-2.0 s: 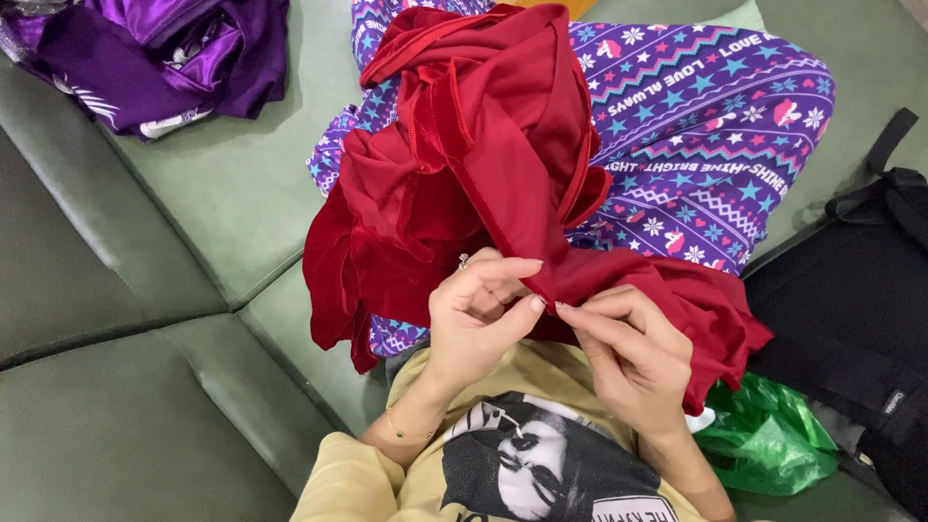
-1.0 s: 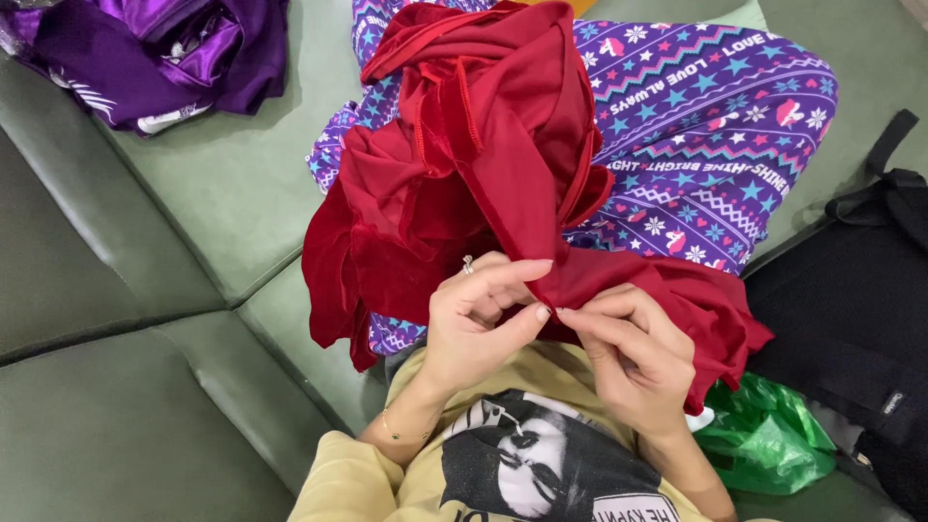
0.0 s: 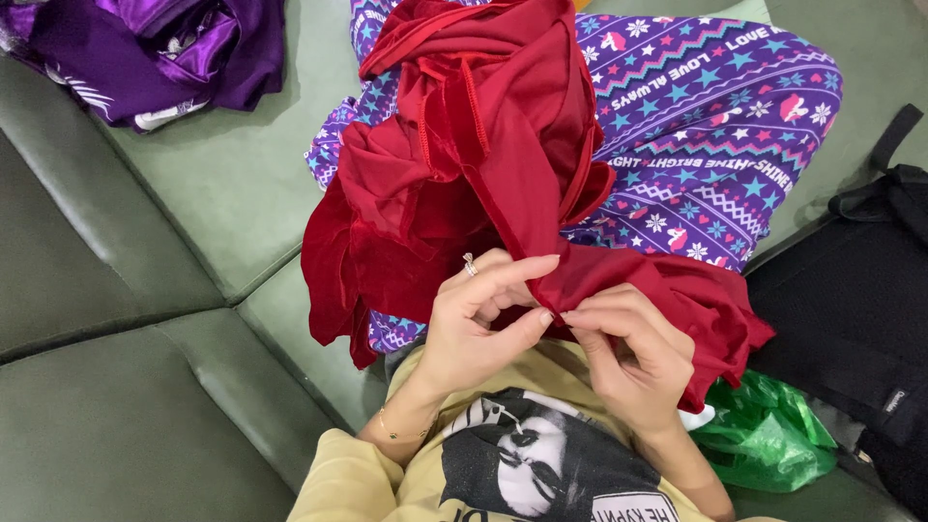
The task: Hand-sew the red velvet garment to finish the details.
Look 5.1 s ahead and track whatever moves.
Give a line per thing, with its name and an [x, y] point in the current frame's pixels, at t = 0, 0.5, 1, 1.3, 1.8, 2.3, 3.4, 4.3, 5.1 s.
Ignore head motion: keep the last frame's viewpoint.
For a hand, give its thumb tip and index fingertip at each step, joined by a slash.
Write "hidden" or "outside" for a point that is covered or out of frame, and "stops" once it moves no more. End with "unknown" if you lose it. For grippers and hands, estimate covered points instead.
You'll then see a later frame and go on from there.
sewing needle with thread: [560, 316] [552, 299] [548, 302] stops
left hand: [550, 312]/[550, 260] [536, 294]/[531, 261] [537, 298]/[529, 262] [538, 301]/[531, 269] [538, 305]/[530, 273] [541, 309]/[536, 268] [535, 297]/[527, 266] [539, 303]/[533, 265] [540, 304]/[538, 255]
right hand: [573, 314]/[571, 318] [574, 311]/[563, 302] [569, 311]/[559, 302] [567, 314]/[560, 305] [567, 322]/[562, 308] [571, 314]/[562, 313] [567, 312]/[555, 303] [581, 308]/[559, 309] [567, 298]/[549, 316]

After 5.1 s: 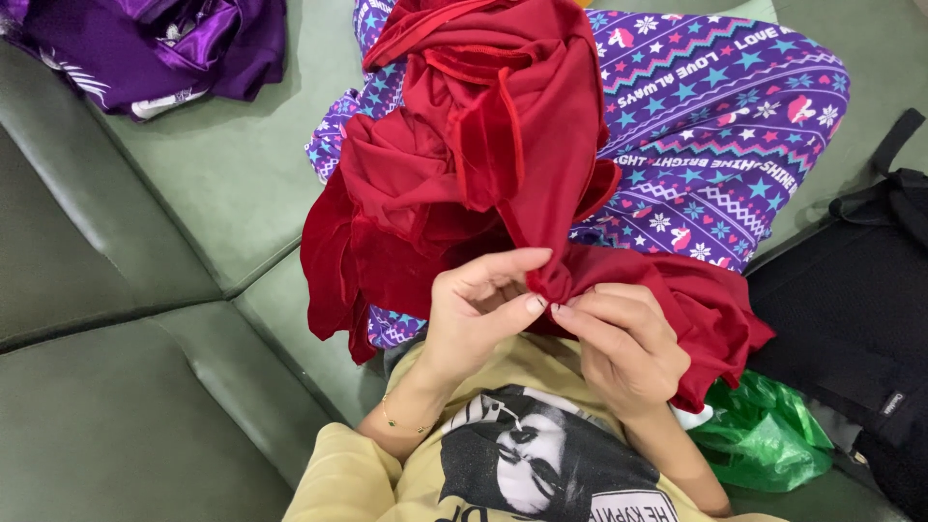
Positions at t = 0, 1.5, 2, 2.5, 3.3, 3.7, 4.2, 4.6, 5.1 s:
sewing needle with thread: [552, 306] hidden hidden hidden hidden hidden [536, 294] [517, 288] [510, 296]
left hand: [545, 301]/[544, 253] [564, 307]/[569, 285] [572, 308]/[569, 288] [572, 293]/[574, 299] [527, 200]/[528, 225] [497, 256]/[478, 222] [487, 282]/[483, 258] [500, 292]/[481, 256] [503, 297]/[490, 266]
right hand: [574, 297]/[555, 314] [871, 172]/[872, 185] unknown

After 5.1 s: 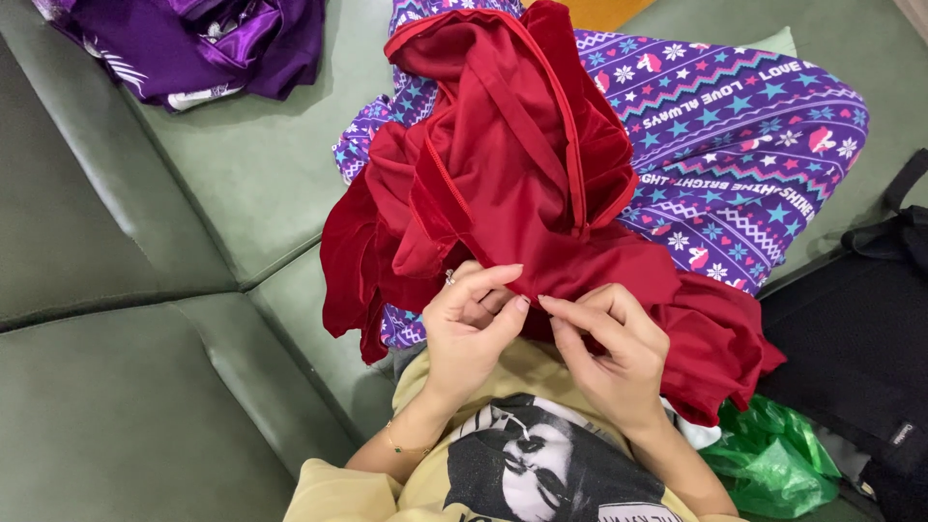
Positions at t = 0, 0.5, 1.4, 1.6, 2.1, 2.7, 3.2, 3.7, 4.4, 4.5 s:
left hand: [526, 301]/[516, 270] [525, 304]/[515, 276] [524, 307]/[517, 271] [525, 309]/[518, 272] [527, 315]/[520, 270] [512, 297]/[506, 283] [516, 311]/[507, 279] [520, 310]/[512, 275] [508, 303]/[500, 273] [508, 304]/[499, 274]
right hand: [558, 308]/[544, 303] [546, 319]/[545, 302] [547, 322]/[546, 305] [549, 320]/[545, 307] [545, 319]/[542, 312] [541, 319]/[539, 306] [547, 310]/[537, 313] [544, 310]/[539, 314] [554, 307]/[542, 310] [555, 308]/[540, 311]

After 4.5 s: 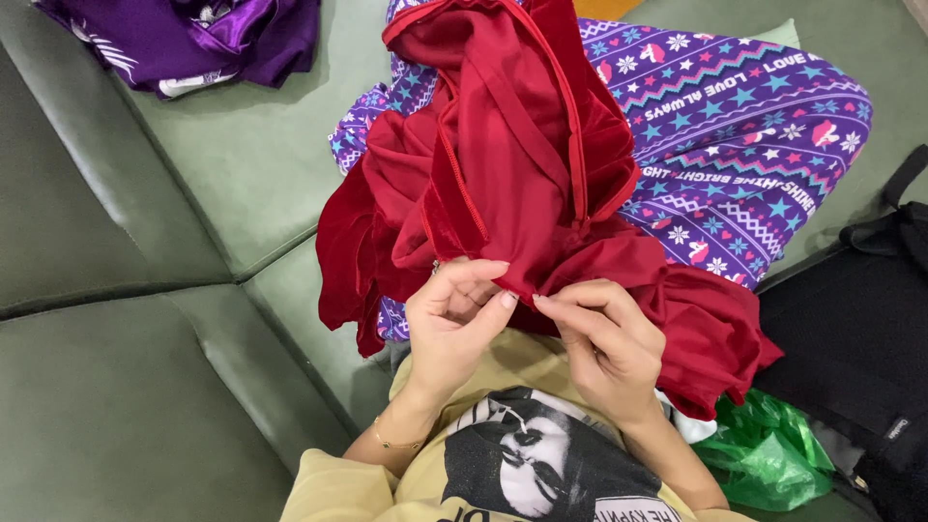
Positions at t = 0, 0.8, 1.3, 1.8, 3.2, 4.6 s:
left hand: [508, 297]/[499, 267] [519, 309]/[512, 267] [514, 310]/[504, 273] [523, 309]/[514, 260] [513, 297]/[498, 262] [527, 302]/[530, 269]

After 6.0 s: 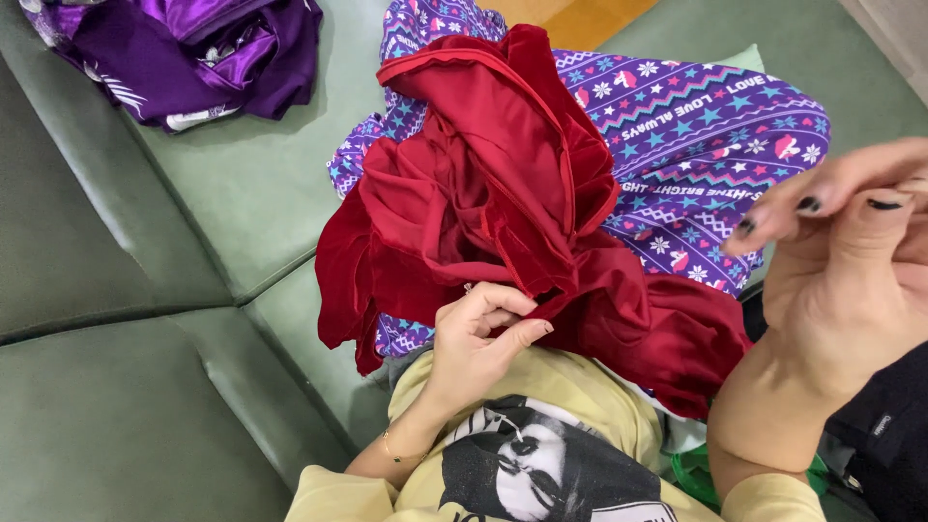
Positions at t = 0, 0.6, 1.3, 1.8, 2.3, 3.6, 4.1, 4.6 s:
sewing needle with thread: hidden hidden hidden [595, 312] [556, 290] stops
left hand: [547, 327]/[529, 309] [551, 295]/[547, 286] [550, 285]/[560, 283] [540, 291]/[533, 309] [541, 290]/[543, 285] [542, 296]/[541, 294] [539, 305]/[534, 282] [542, 299]/[532, 278]
right hand: [883, 193]/[841, 193] outside/[889, 180] [616, 360]/[618, 364] [610, 306]/[603, 316] [573, 299]/[568, 290] [564, 307]/[567, 296] [567, 282]/[566, 299] [556, 280]/[566, 290]

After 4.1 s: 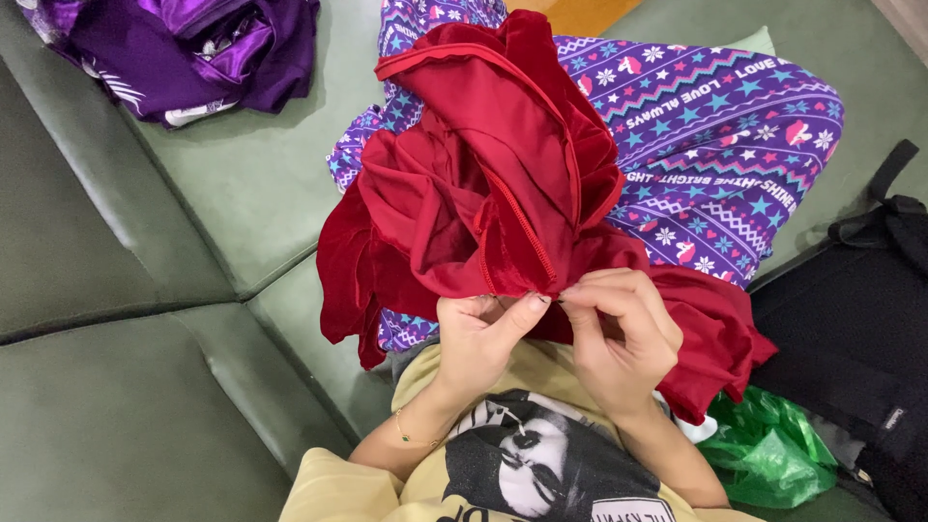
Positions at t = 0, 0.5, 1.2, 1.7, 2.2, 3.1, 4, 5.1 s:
sewing needle with thread: [558, 296] [553, 292] [630, 289] [768, 270] [654, 225] hidden [646, 242] hidden
left hand: [540, 301]/[534, 278] [543, 295]/[532, 274] [553, 289]/[538, 278] [545, 287]/[540, 284] [542, 280]/[543, 277] [507, 185]/[470, 128] [628, 248]/[644, 249] [599, 220]/[604, 230]
right hand: [567, 278]/[566, 296] [556, 276]/[567, 286] [650, 275]/[644, 284] [782, 274]/[796, 273] [681, 217]/[675, 211] [744, 257]/[732, 217] [667, 247]/[659, 242] [617, 276]/[651, 234]

